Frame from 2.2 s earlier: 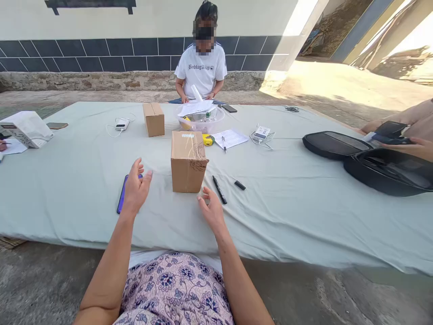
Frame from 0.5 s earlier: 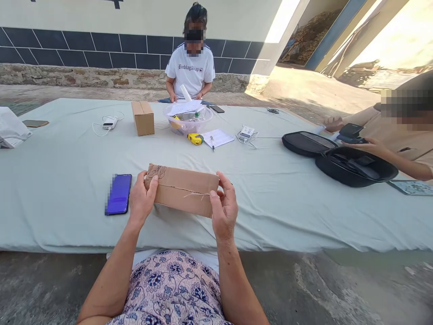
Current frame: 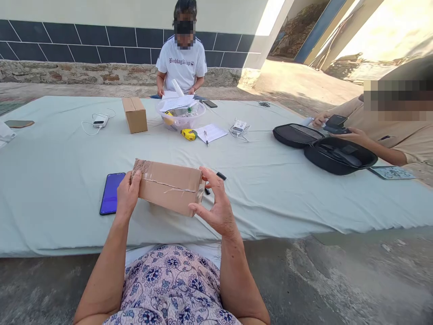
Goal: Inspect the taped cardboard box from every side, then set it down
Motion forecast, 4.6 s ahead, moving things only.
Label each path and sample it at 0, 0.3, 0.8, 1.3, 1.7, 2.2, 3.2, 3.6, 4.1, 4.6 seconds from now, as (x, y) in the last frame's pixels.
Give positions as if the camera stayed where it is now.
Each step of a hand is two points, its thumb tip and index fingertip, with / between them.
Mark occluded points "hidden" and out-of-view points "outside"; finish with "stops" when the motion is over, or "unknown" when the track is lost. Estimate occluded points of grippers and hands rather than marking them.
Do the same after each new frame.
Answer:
taped cardboard box with scribbles: (168, 187) (169, 193) (165, 171) (180, 170) (173, 174) (171, 177) (175, 179) (166, 180) (160, 182) (171, 183)
left hand: (138, 171)/(138, 183) (140, 173)/(142, 180) (134, 171)/(134, 184) (166, 181)/(147, 166) (156, 177)/(139, 161) (138, 170)/(137, 174) (156, 183)/(150, 169) (176, 195)/(140, 160) (170, 199)/(148, 168) (176, 213)/(158, 175)
right hand: (189, 200)/(200, 169) (201, 187)/(201, 180) (184, 196)/(194, 169) (192, 184)/(219, 166) (205, 181)/(206, 169) (199, 187)/(197, 172) (198, 187)/(204, 165) (185, 195)/(191, 171) (182, 200)/(185, 179) (195, 190)/(200, 173)

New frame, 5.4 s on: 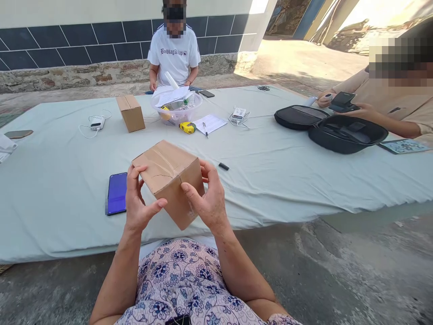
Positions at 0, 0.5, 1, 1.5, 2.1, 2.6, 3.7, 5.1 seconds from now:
taped cardboard box with scribbles: (170, 181) (153, 173) (157, 176) (163, 176) (166, 168) (155, 179) (153, 187) (158, 199)
left hand: (166, 199)/(146, 167) (111, 174)/(118, 167) (115, 170)/(131, 167) (122, 172)/(139, 168) (128, 174)/(150, 165) (139, 177)/(153, 169) (109, 184)/(129, 169) unknown
right hand: (181, 182)/(195, 161) (187, 185)/(194, 165) (175, 203)/(196, 157) (192, 189)/(194, 165) (176, 194)/(201, 160) (175, 204)/(193, 165) (185, 203)/(201, 163) (193, 184)/(189, 167)

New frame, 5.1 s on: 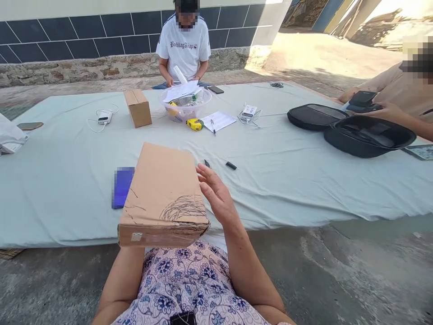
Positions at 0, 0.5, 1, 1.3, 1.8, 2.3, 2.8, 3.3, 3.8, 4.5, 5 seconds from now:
taped cardboard box with scribbles: (164, 195) (170, 198) (167, 165) (164, 163) (178, 157) (177, 159) (178, 162) (178, 162) (173, 162) (178, 162) (178, 169)
right hand: (201, 182)/(197, 164) (212, 183)/(204, 159) (205, 171)/(199, 173) (195, 177)/(194, 180) (193, 180)/(200, 186) (185, 186)/(195, 187) (184, 189)/(195, 192) (186, 190)/(194, 192) (187, 188)/(193, 188) (200, 182)/(201, 173) (211, 178)/(215, 166)

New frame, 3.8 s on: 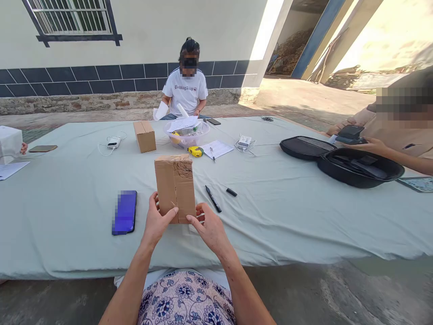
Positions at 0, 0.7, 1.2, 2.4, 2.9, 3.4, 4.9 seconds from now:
taped cardboard box with scribbles: (175, 188) (180, 188) (181, 195) (190, 189) (191, 184) (190, 189) (184, 200)
left hand: (175, 206)/(159, 190) (157, 196)/(137, 181) (158, 199)/(150, 192) (162, 202)/(155, 192) (160, 207)/(152, 196) (155, 200)/(154, 196) (157, 206)/(147, 187)
right hand: (189, 215)/(194, 214) (201, 209)/(202, 199) (212, 205)/(215, 193) (221, 207)/(228, 191) (225, 208)/(234, 193) (223, 207)/(230, 193) (215, 211)/(213, 193)

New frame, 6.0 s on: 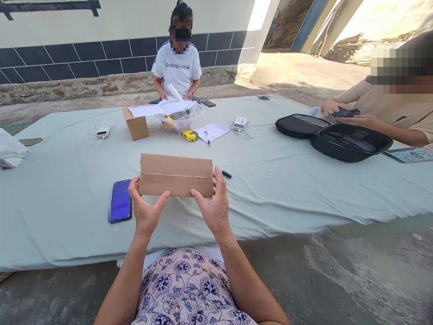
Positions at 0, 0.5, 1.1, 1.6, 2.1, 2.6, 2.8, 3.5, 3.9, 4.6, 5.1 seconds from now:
taped cardboard box with scribbles: (176, 176) (182, 176) (168, 175) (164, 178) (177, 175) (187, 183) (185, 183) (174, 180) (183, 182) (182, 181) (173, 176)
left hand: (169, 192)/(139, 177) (172, 198)/(146, 179) (152, 186)/(128, 172) (170, 193)/(130, 171) (184, 206)/(142, 175) (177, 213)/(148, 176) (179, 212)/(144, 174) (161, 194)/(140, 170) (173, 201)/(156, 176) (173, 203)/(160, 178) (159, 192)/(149, 173)
right hand: (193, 188)/(215, 166) (202, 183)/(221, 167) (195, 193)/(200, 186) (182, 223)/(180, 222) (196, 198)/(202, 180) (212, 188)/(211, 176) (205, 191)/(210, 177) (193, 195)/(201, 185) (198, 189)/(209, 171) (193, 183)/(206, 169) (189, 185)/(195, 168)

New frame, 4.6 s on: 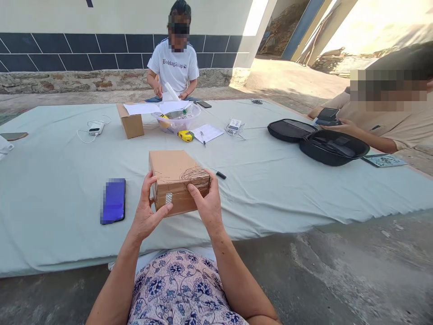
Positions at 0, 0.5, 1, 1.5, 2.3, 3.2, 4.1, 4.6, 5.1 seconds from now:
taped cardboard box with scribbles: (179, 181) (169, 176) (169, 166) (168, 167) (168, 168) (167, 172) (166, 171) (166, 172) (170, 182)
left hand: (169, 204)/(156, 178) (155, 193)/(145, 172) (156, 189)/(146, 176) (152, 193)/(151, 183) (152, 195)/(151, 185) (147, 190)/(148, 188) (145, 191)/(144, 183) (142, 191)/(144, 186) (141, 187)/(144, 178)
right hand: (190, 184)/(203, 170) (185, 185)/(191, 169) (189, 185)/(188, 178) (188, 194)/(187, 182) (187, 194)/(185, 185) (191, 192)/(190, 185) (193, 191)/(189, 183) (194, 193)/(190, 184) (198, 192)/(199, 173)

